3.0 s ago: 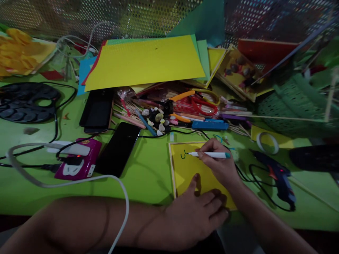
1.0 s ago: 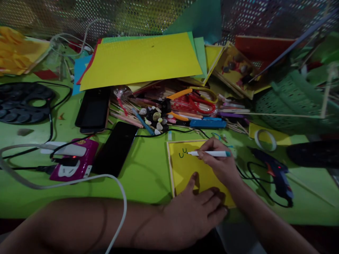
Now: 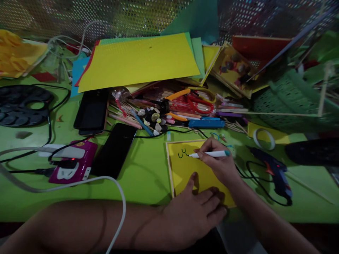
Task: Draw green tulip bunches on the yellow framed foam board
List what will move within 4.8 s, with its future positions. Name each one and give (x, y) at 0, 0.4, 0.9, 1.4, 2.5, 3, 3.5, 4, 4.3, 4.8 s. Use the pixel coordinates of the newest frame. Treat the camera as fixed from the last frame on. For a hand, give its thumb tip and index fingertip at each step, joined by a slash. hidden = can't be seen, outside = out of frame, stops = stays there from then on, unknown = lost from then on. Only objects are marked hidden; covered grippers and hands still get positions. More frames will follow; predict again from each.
right hand: (198, 152)/(204, 154) (198, 151)/(205, 154) (199, 149)/(205, 151) (198, 151)/(204, 153) (198, 152)/(204, 154) (200, 149)/(206, 151) (198, 151)/(204, 153) (197, 151)/(202, 154) (197, 151)/(202, 154) (197, 149)/(198, 146)

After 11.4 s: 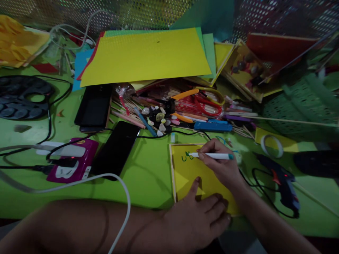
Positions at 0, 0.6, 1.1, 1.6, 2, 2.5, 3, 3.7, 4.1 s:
white marker with green end: (211, 155) (212, 155) (211, 159) (209, 159) stops
right hand: (198, 153)/(203, 155) (200, 153)/(204, 152) (197, 156)/(203, 158) (194, 156)/(202, 159) (195, 157)/(202, 159) (195, 156)/(203, 158) (196, 157)/(202, 159) stops

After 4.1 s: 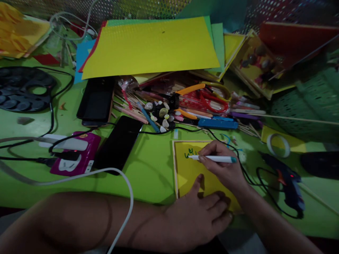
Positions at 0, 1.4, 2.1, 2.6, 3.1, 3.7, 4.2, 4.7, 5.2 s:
white marker with green end: (212, 158) (211, 158) (214, 157) (213, 157) (219, 154) (221, 154) (220, 155) stops
right hand: (199, 156)/(204, 158) (198, 155)/(204, 157) (199, 155)/(206, 156) (200, 154)/(205, 156) (207, 151)/(212, 153) (208, 150)/(214, 152) (207, 152)/(212, 155) stops

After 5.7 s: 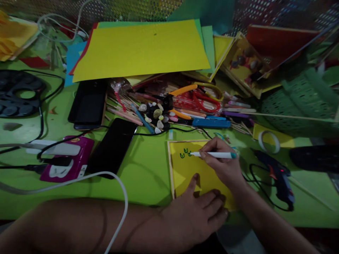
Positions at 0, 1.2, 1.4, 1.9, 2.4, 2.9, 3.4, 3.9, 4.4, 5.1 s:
right hand: (200, 152)/(205, 155) (201, 148)/(206, 150) (199, 148)/(204, 150) (198, 149)/(204, 150) (199, 149)/(203, 150) (201, 147)/(203, 144) (199, 150)/(203, 151) (198, 151)/(202, 152) (200, 149)/(202, 146) (198, 151)/(203, 151)

